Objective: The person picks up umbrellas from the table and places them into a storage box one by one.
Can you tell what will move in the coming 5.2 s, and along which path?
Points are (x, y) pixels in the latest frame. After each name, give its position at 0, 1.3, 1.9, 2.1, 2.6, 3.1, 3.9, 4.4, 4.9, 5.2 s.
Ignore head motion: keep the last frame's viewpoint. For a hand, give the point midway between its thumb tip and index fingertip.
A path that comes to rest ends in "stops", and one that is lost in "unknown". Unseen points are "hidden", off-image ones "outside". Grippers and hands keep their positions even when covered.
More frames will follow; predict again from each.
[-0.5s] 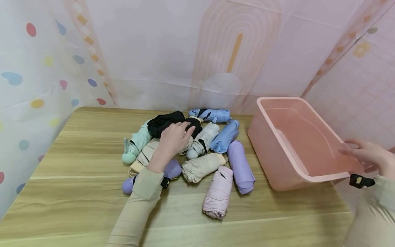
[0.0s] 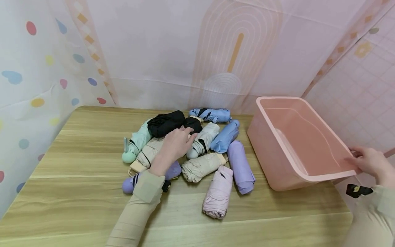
pink plastic storage box: (297, 143) (290, 141) stops
cream folded umbrella: (203, 167) (207, 165) (210, 162) (220, 150) (261, 129) (289, 130) (292, 150) (284, 152) stops
left hand: (187, 134) (199, 166) (203, 159) (213, 148) (252, 126) (283, 131) (288, 148) (280, 140) (242, 155) (235, 163)
right hand: (336, 152) (328, 146) stops

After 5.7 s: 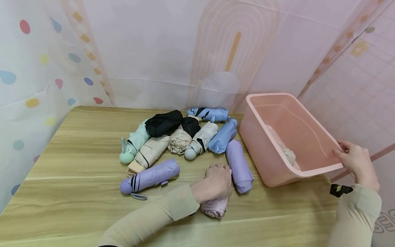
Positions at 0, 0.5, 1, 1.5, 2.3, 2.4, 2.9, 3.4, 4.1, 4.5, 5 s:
pale pink folded umbrella: (216, 193) (218, 192) (217, 191) (217, 192) (216, 191) (216, 189) (219, 182) (232, 162) (254, 136) (276, 127) (295, 134)
left hand: (219, 178) (216, 183) (215, 183) (216, 182) (216, 182) (215, 181) (217, 173) (224, 158) (242, 136) (267, 127) (282, 135)
right hand: (324, 144) (330, 149) stops

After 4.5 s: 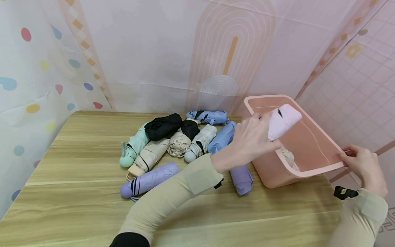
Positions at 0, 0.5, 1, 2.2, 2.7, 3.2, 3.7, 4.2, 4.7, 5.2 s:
pale pink folded umbrella: (273, 128) (293, 134) (289, 144) (297, 164) stops
left hand: (264, 128) (279, 136) (277, 145) (279, 139) (249, 152) (234, 165) (231, 168) (233, 169) (232, 173) (234, 175)

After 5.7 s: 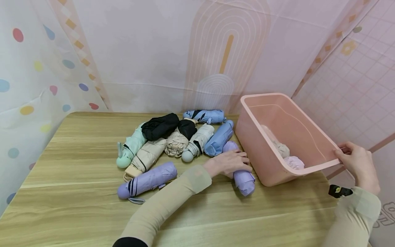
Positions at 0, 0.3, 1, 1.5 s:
plain lavender folded umbrella: (239, 168) (241, 163) (243, 141) hidden
left hand: (233, 174) (235, 170) (238, 147) unknown

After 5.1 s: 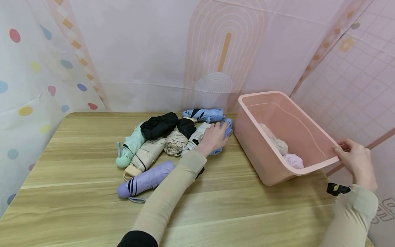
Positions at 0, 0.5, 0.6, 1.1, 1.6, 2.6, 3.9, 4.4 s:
left hand: (219, 130) (218, 134) (218, 134) (217, 137) (219, 136) (220, 138) (217, 130) unknown

